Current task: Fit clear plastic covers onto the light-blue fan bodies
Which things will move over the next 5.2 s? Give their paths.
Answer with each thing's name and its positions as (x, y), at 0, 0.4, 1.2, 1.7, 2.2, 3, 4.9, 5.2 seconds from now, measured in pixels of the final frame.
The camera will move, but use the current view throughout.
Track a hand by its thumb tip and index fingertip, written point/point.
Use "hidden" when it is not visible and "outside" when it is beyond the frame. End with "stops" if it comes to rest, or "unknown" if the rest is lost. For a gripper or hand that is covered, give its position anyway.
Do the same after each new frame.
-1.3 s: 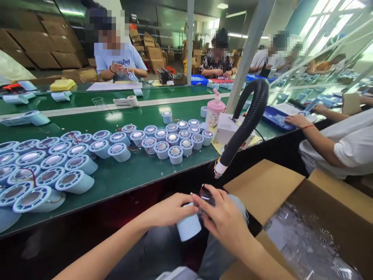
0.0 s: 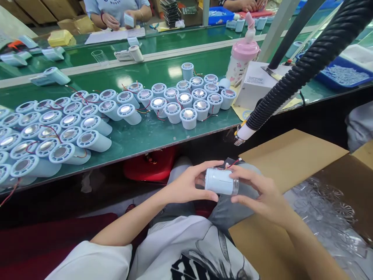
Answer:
light-blue fan body: (219, 181) (221, 184) (222, 187) (223, 188) (221, 183) (222, 162) hidden (170, 56)
clear plastic cover: (230, 184) (232, 186) (232, 188) (234, 190) (231, 186) (229, 165) hidden (171, 61)
left hand: (221, 202)/(224, 163) (219, 209)/(229, 167) (220, 212)/(229, 171) (219, 214)/(231, 175) (222, 201)/(225, 168) (217, 175)/(226, 149) unknown
right hand: (231, 197)/(229, 178) (235, 196)/(231, 175) (236, 177)/(230, 179) (234, 169)/(228, 197) (232, 203)/(230, 181) (234, 173)/(233, 156) unknown

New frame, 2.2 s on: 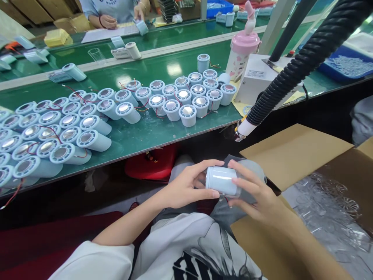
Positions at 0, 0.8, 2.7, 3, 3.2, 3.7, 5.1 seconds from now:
light-blue fan body: (221, 180) (222, 159) hidden (166, 50) stops
clear plastic cover: (232, 183) (230, 162) hidden (167, 55) stops
light-blue fan body: (128, 112) (128, 112) (128, 112) (128, 112) (143, 130) (179, 172) (222, 180)
clear plastic cover: hidden hidden hidden hidden hidden (212, 177) (232, 181)
left hand: (222, 198)/(225, 165) (217, 172)/(226, 145) unknown
right hand: (233, 200)/(230, 178) (234, 169)/(233, 153) unknown

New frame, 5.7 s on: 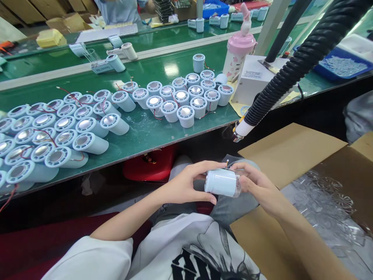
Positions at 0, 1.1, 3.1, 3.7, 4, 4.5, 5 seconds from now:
light-blue fan body: (221, 182) (220, 180) (158, 60) stops
clear plastic cover: (232, 184) (231, 181) (158, 63) stops
light-blue fan body: (155, 106) (155, 106) (152, 110) (185, 177) (206, 175) (223, 181) (223, 180)
clear plastic cover: hidden hidden hidden (225, 181) (225, 175) (233, 182) (233, 182)
left hand: (218, 208)/(228, 166) (221, 198)/(224, 166) (156, 111)/(156, 105) (190, 160)/(192, 168) (212, 175)/(217, 178) (224, 201)/(232, 167) (223, 201)/(229, 163)
right hand: (237, 175)/(230, 173) (243, 182)/(224, 170) unknown

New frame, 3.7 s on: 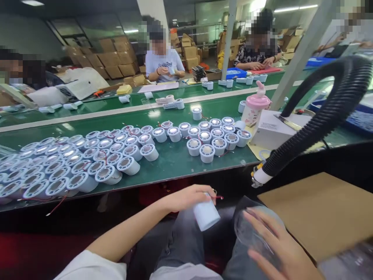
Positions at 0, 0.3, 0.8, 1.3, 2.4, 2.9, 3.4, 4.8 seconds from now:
light-blue fan body: (205, 212) (228, 215) (247, 227) (246, 225) (250, 191) (245, 222) (251, 234) (249, 227)
clear plastic cover: (248, 227) (246, 220) (256, 232) (257, 232) (254, 196) (255, 229) (263, 240) (261, 233)
left hand: (212, 195)/(213, 204) (234, 217)/(238, 222) (247, 253)/(255, 213) (246, 253)/(252, 206) (247, 187)/(252, 177) (242, 248)/(253, 207) (246, 264)/(263, 217) (248, 250)/(252, 209)
right hand: (258, 247)/(248, 218) (247, 234)/(241, 232) (261, 218)/(269, 237) (258, 249)/(256, 225) (252, 202)/(260, 197) (257, 241)/(254, 219) (268, 246)/(263, 227) (264, 258)/(266, 212)

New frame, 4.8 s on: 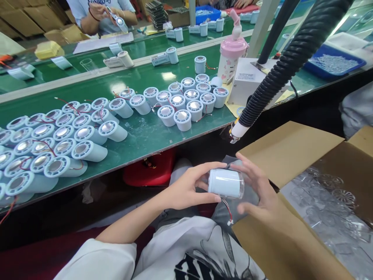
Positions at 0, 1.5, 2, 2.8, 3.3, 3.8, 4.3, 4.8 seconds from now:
light-blue fan body: (224, 183) (153, 36) (191, 66) stops
clear plastic cover: (235, 184) (165, 68) (172, 76) stops
light-blue fan body: (112, 131) hidden (92, 137) (207, 191) (219, 180) (227, 180) (227, 182) (228, 184)
clear plastic cover: hidden hidden hidden (230, 173) (231, 182) (236, 182) (238, 185) (238, 185)
left hand: (224, 202)/(227, 167) (184, 47)/(183, 50) (115, 125)/(90, 132) (218, 182)/(219, 190) (228, 201)/(229, 170) (229, 196)/(232, 167) (227, 204)/(231, 164) (227, 208)/(234, 167)

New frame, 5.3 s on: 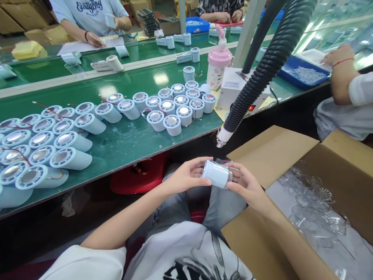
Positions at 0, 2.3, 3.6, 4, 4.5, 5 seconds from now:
light-blue fan body: (216, 173) hidden (218, 183) (218, 187) (217, 193) (217, 194)
clear plastic cover: hidden (345, 210) (227, 185) (228, 189) (228, 194) (228, 196)
right hand: (226, 182)/(226, 168) (334, 210)/(324, 198) (230, 187)/(229, 190) (228, 204)/(227, 185) (227, 208)/(225, 183) (230, 198)/(226, 183)

